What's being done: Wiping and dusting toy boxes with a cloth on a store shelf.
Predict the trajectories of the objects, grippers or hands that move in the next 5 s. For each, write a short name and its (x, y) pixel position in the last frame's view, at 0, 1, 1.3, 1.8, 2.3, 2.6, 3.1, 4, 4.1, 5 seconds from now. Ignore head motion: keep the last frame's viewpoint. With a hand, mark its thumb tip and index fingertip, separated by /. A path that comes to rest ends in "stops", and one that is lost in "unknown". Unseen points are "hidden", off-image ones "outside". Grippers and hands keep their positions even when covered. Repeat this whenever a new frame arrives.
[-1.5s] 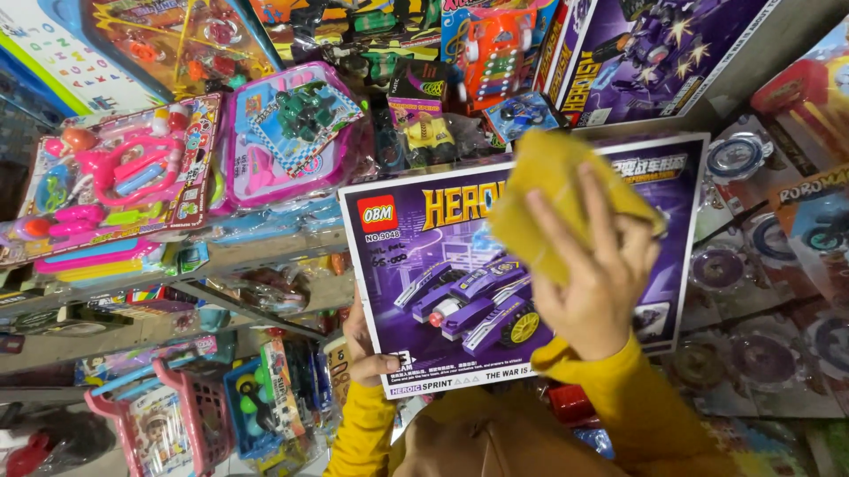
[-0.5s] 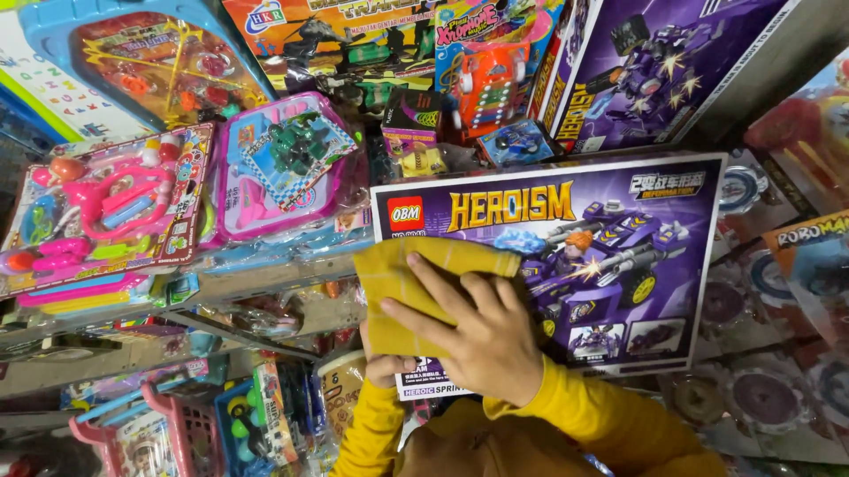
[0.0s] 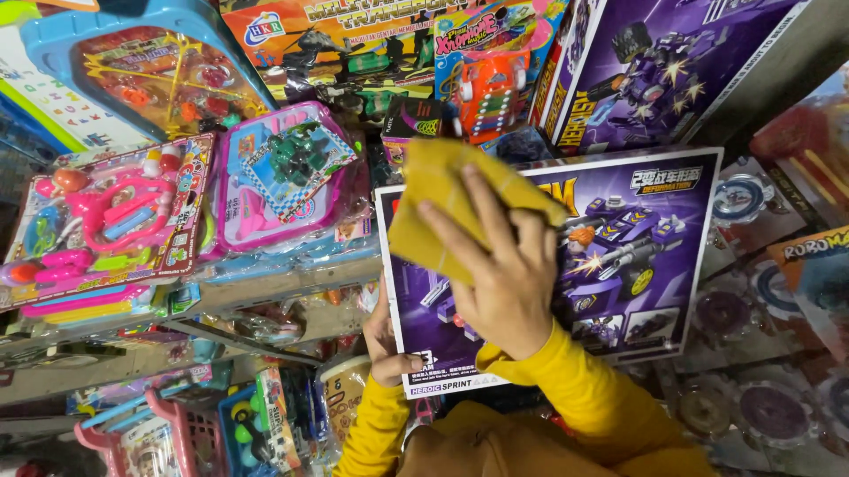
purple Heroism toy box: (545, 273) (521, 258) (515, 257) (508, 260) (490, 258) (496, 256) (503, 270) (512, 275) (519, 268) (540, 267)
yellow cloth: (464, 209) (494, 298) (557, 251) (549, 288) (632, 203) (549, 253) (622, 171) (581, 183) (515, 232) (388, 300)
left hand: (414, 365)/(411, 277) (401, 364)/(385, 273) (401, 366)/(381, 275) (394, 366)/(380, 282) (385, 368)/(371, 295) (389, 369)/(377, 296) (389, 374)/(374, 289) (392, 378)/(380, 280) (400, 375)/(384, 273) (405, 374)/(385, 284)
right hand: (449, 274)/(404, 231) (515, 317)/(483, 280) (539, 289)/(530, 249) (548, 327)/(520, 291) (608, 257)/(589, 217) (547, 299)/(513, 263) (586, 229)/(570, 187) (569, 230)/(556, 187) (509, 276)/(481, 233) (404, 325)/(363, 299)

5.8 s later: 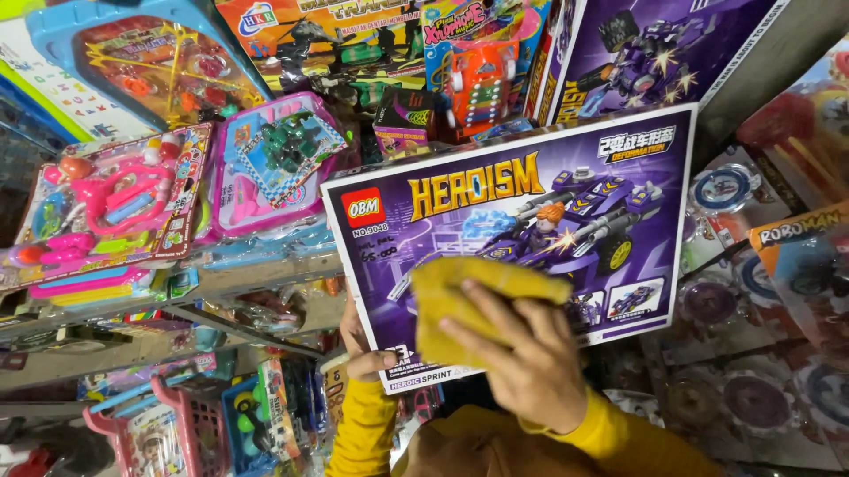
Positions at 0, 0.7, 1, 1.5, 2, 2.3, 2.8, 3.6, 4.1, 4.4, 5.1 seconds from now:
purple Heroism toy box: (513, 252) (506, 251) (485, 243) (478, 238) (465, 233) (473, 236) (491, 252) (507, 252) (520, 256) stops
yellow cloth: (480, 307) (505, 320) (586, 270) (553, 304) (641, 241) (570, 248) (649, 182) (590, 188) (519, 186) (459, 196) (486, 279)
left hand: (383, 353)/(375, 265) (389, 348)/(381, 268) (377, 348)/(369, 279) (375, 348)/(361, 281) (369, 353)/(351, 289) (374, 352)/(361, 283) (382, 366)/(368, 287) (390, 356)/(380, 271) (397, 355)/(388, 262) stops
right hand: (488, 344)/(447, 316) (523, 342)/(500, 310) (570, 311)/(566, 275) (549, 341)/(535, 309) (615, 290)/(610, 243) (574, 284)/(555, 253) (616, 234)/(622, 189) (562, 247)/(549, 209) (505, 244)/(484, 188) (463, 244)/(426, 202) (501, 314)/(460, 290)

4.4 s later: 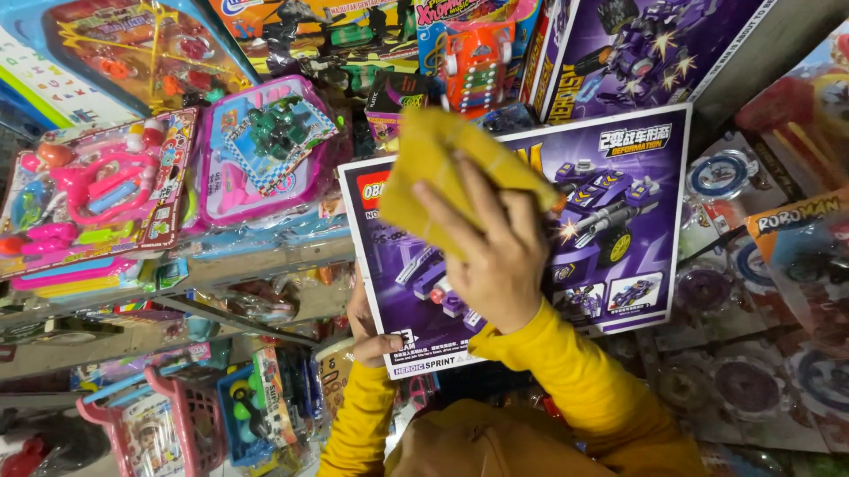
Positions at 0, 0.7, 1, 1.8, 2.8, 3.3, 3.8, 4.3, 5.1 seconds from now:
purple Heroism toy box: (519, 245) (516, 239) (527, 229) (513, 214) (491, 221) (478, 220) (487, 219) (500, 217) (540, 232)
yellow cloth: (458, 178) (485, 263) (500, 309) (534, 289) (517, 316) (620, 247) (628, 235) (555, 258) (492, 203)
left hand: (395, 338)/(387, 251) (390, 337)/(382, 250) (397, 333)/(384, 246) (392, 331)/(378, 249) (375, 336)/(361, 270) (364, 337)/(354, 272) (375, 339)/(363, 265) (385, 332)/(372, 256) (401, 336)/(392, 242)
right hand: (462, 228)/(423, 183) (500, 298)/(459, 275) (515, 341)/(472, 320) (540, 333)/(501, 293) (533, 339)/(507, 311) (587, 310)/(571, 267) (595, 283)/(602, 237) (537, 302)/(526, 261) (485, 262)/(453, 209)

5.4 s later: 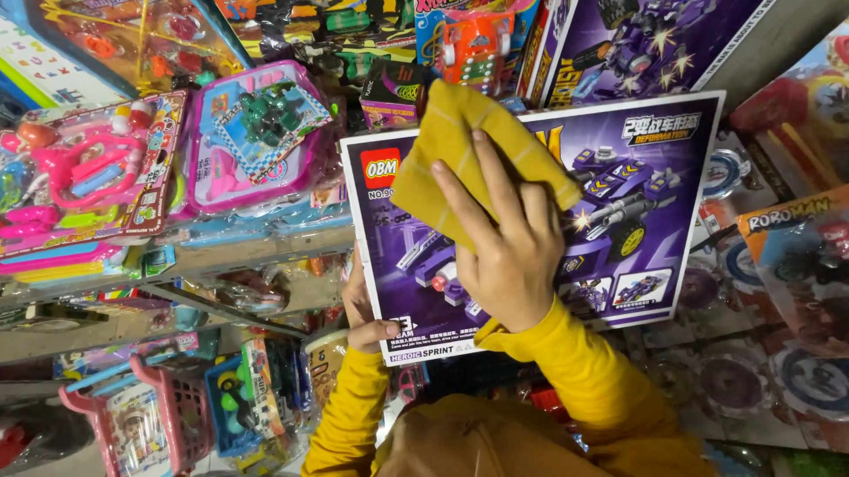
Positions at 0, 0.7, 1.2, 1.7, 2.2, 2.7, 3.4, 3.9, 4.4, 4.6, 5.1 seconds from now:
purple Heroism toy box: (528, 232) (483, 168) (460, 169) (491, 219) (455, 233) (463, 236) (497, 252) (496, 250) (487, 238) (483, 234) (479, 238)
yellow cloth: (478, 162) (477, 308) (660, 246) (693, 158) (603, 202) (613, 224) (669, 153) (672, 155) (642, 198) (640, 187) (630, 209)
left hand: (395, 328)/(384, 232) (365, 304)/(352, 236) (364, 324)/(353, 269) (266, 360)/(280, 267) (348, 358)/(338, 274) (362, 351)/(353, 268) (382, 355)/(381, 268) (378, 350)/(381, 267) (369, 339)/(375, 256) (373, 335)/(374, 253) (363, 332)/(369, 254)
right hand: (462, 224)/(422, 179) (486, 341)/(453, 316) (600, 253)/(657, 223) (641, 183)/(615, 161) (570, 225)/(573, 200) (575, 235)/(584, 212) (619, 187)/(635, 157) (623, 186)/(638, 156) (610, 217)/(623, 182) (593, 215)/(605, 175) (580, 239)/(592, 214)

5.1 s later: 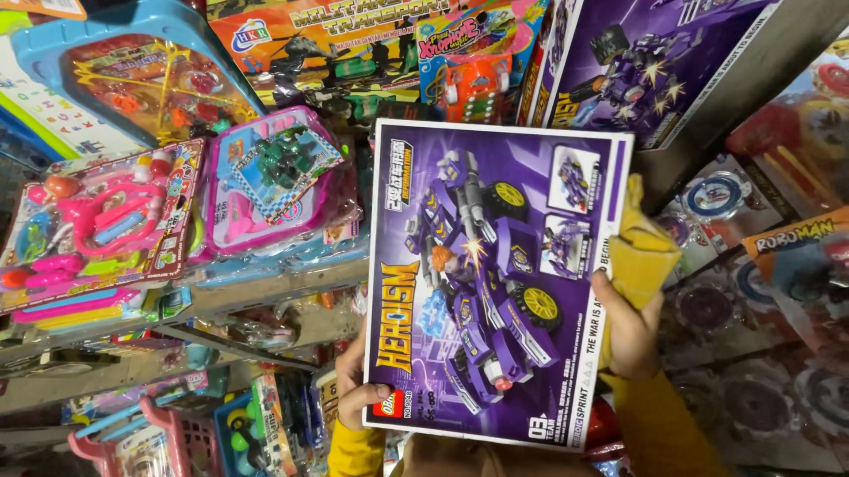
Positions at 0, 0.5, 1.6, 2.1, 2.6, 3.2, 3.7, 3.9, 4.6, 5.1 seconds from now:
purple Heroism toy box: (491, 288) (497, 287) (435, 248) (465, 266) (490, 284) (487, 282) (481, 259) (502, 275) (511, 232) (518, 225)
yellow cloth: (641, 254) (650, 264) (593, 340) (607, 311) (640, 252) (648, 221) (628, 281) (649, 265) (645, 294) (648, 300)
left hand: (379, 390)/(382, 307) (380, 393)/(380, 307) (363, 381)/(352, 309) (367, 391)/(354, 312) (375, 398)/(368, 313) (371, 394)/(376, 308) (374, 378)/(375, 296) (385, 377)/(383, 298) (404, 325)/(405, 252) (412, 308)/(412, 244)
right hand: (593, 285)/(602, 259) (594, 294)/(601, 261) (568, 359)/(574, 322) (570, 341)/(580, 307) (598, 280)/(603, 248) (602, 250)/(611, 218) (593, 301)/(607, 268) (596, 294)/(606, 268) (602, 309)/(624, 284) (606, 322)/(622, 299)

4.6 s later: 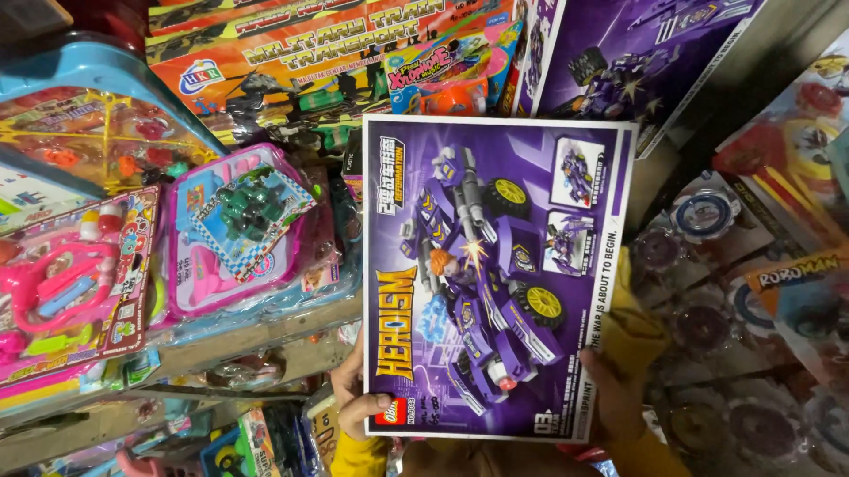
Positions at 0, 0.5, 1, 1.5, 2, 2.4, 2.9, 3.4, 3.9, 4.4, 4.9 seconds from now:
purple Heroism toy box: (488, 281) (494, 268) (511, 281) (522, 289) (515, 236) (540, 300) (619, 383) (499, 287) (473, 281) (485, 295) (488, 288)
yellow cloth: (633, 331) (637, 331) (658, 307) (694, 240) (653, 320) (641, 324) (621, 345) (598, 368) (615, 291) (599, 241) (510, 267)
left hand: (382, 405)/(377, 316) (389, 383)/(384, 304) (397, 380)/(394, 303) (395, 392)/(399, 309) (367, 365)/(376, 282) (468, 250)/(438, 171) (461, 299)/(470, 216) (358, 309)/(338, 261) (350, 319)/(341, 285) (363, 329)/(350, 289) (358, 326)/(352, 287)
right hand: (591, 350)/(610, 321) (596, 358)/(610, 332) (610, 338)/(618, 322) (634, 270)/(644, 246) (606, 350)/(599, 325) (634, 361)/(615, 349) (641, 345)/(623, 333) (615, 325)/(599, 313) (600, 313)/(632, 281) (549, 280)/(568, 239) (503, 296)/(503, 244)

